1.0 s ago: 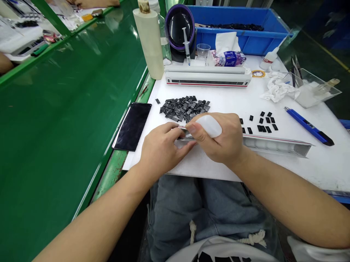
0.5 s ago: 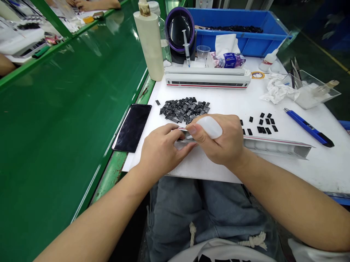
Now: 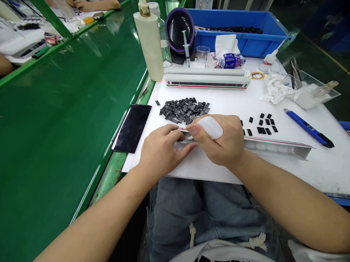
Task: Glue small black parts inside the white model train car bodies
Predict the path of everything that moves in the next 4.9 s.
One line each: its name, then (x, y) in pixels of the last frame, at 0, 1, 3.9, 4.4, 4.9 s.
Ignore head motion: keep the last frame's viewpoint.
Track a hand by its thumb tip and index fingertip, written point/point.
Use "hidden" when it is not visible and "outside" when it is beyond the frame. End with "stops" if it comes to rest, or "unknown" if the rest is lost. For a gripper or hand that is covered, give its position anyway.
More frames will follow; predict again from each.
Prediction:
white model train car body with red stripe: (247, 146) (227, 143) (222, 140) (226, 140) (227, 141)
small white glue bottle with long nozzle: (209, 127) (287, 91) (249, 97) stops
left hand: (191, 143)/(183, 141) (188, 143)/(181, 140) (183, 141)/(175, 137) stops
right hand: (188, 125)/(195, 138) (346, 47)/(278, 72) outside/(337, 74) (342, 68)/(328, 77) (342, 69)/(329, 77)

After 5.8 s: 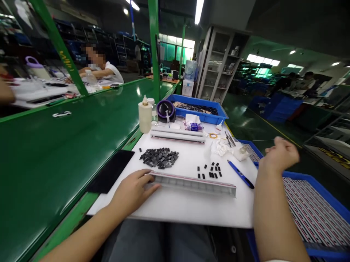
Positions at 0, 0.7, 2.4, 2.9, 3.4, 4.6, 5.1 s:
white model train car body with red stripe: (191, 184) (199, 191) (189, 183) (189, 183) (191, 186) (188, 183) (149, 187)
thin dark applicator stick: hidden (162, 179) (261, 138) hidden hidden hidden hidden
left hand: (159, 184)/(153, 182) (164, 189)/(155, 186) (159, 185)/(153, 182) (157, 184)/(153, 183) (160, 186)/(153, 184) (153, 183)/(146, 183) (177, 199)/(179, 192)
right hand: (275, 139)/(272, 138) (158, 181)/(159, 186) (261, 135)/(262, 136) unknown

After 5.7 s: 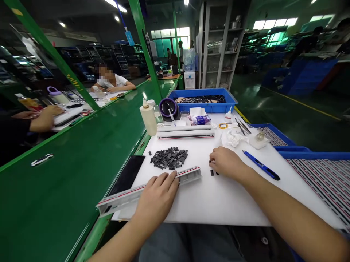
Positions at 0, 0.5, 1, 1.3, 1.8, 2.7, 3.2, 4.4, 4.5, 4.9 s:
white model train car body with red stripe: (147, 192) (151, 193) (151, 190) (152, 189) (153, 188) stops
small white glue bottle with long nozzle: (217, 143) (217, 143) (217, 143) (217, 143) (222, 141) (218, 163) stops
left hand: (172, 187)/(178, 181) (190, 182)/(192, 180) (187, 181)/(196, 174) (188, 180)/(197, 175) (193, 178)/(198, 173) (197, 178)/(199, 174) stops
right hand: (212, 163)/(212, 166) (207, 176)/(208, 180) (213, 156)/(215, 162) (229, 133)/(228, 128) (221, 139)/(217, 128) (206, 163)/(208, 170) (206, 163)/(207, 170) (205, 162)/(211, 171) stops

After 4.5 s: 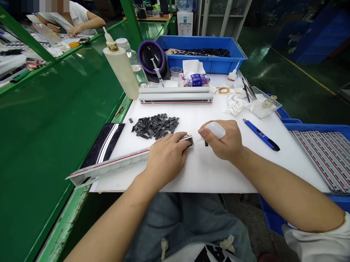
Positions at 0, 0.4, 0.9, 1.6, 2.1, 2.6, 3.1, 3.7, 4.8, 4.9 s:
small white glue bottle with long nozzle: (214, 130) (215, 130) (218, 128) (215, 107) (208, 118) stops
thin dark applicator stick: hidden hidden hidden hidden hidden hidden (277, 101) (203, 131) (261, 91) (302, 75)
right hand: (200, 130)/(205, 141) (200, 130)/(206, 141) (204, 127)/(207, 138) (211, 110)/(212, 102) (208, 123)/(207, 112) (282, 83)/(289, 78) (287, 85)/(287, 86) (204, 125)/(205, 126) (268, 85)/(265, 93) (309, 71)/(300, 77)

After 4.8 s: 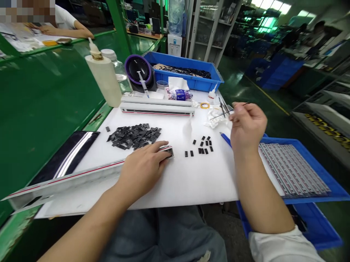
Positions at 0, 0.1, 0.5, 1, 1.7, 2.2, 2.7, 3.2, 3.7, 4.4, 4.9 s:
white model train car body with red stripe: (98, 177) (100, 176) (99, 176) (100, 171) (101, 169) (99, 175) (30, 182) (79, 183) (108, 183) stops
thin dark applicator stick: (230, 111) (258, 102) (259, 104) hidden hidden hidden hidden hidden hidden hidden hidden
small black rectangular part: (170, 152) (170, 151) (170, 152) (169, 147) (170, 147) (168, 153) (166, 163) hidden hidden hidden hidden
small black rectangular part: hidden hidden hidden hidden hidden hidden hidden hidden (197, 143) (174, 156) (173, 152)
left hand: (166, 157)/(170, 158) (167, 156)/(170, 157) (167, 156)/(170, 159) (167, 153)/(170, 152) (167, 154)/(171, 154) (161, 165)/(163, 160) (59, 204)/(94, 168) unknown
right hand: (234, 108)/(233, 113) (261, 100)/(256, 103) (259, 103)/(257, 103) (215, 115)/(214, 118) (189, 143)/(179, 136) (168, 157)/(161, 144) (163, 177)/(162, 158) (196, 139)/(195, 141) (198, 144)/(198, 146) (180, 157)/(175, 158) (192, 129)/(194, 114)

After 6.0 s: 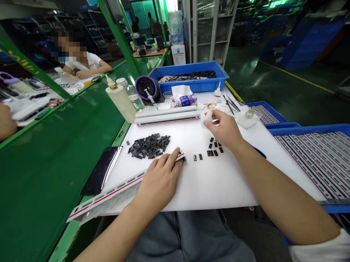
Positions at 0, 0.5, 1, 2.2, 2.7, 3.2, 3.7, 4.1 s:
white model train car body with red stripe: (130, 188) (150, 173) stops
small white glue bottle with long nozzle: (207, 119) (236, 106) (238, 102) (212, 117) (212, 124) (213, 125) (214, 121) (211, 123)
crumpled white tissue: (223, 108) (222, 101) (220, 93) (198, 81) (210, 106) (219, 95) (210, 37) (213, 106)
left hand: (173, 170)/(181, 160) (206, 131)/(209, 131) (214, 95)/(216, 99) (188, 78)/(187, 88) (206, 105)/(203, 112) (207, 98)/(203, 102) (184, 49)/(179, 54) (217, 101)/(210, 113)
right hand: (206, 121)/(204, 117) (234, 104)/(237, 96) (229, 109)/(243, 86) (207, 122)/(208, 106) (205, 127)/(202, 118) (206, 127)/(203, 111) (207, 125)/(207, 109) (205, 129)/(200, 114)

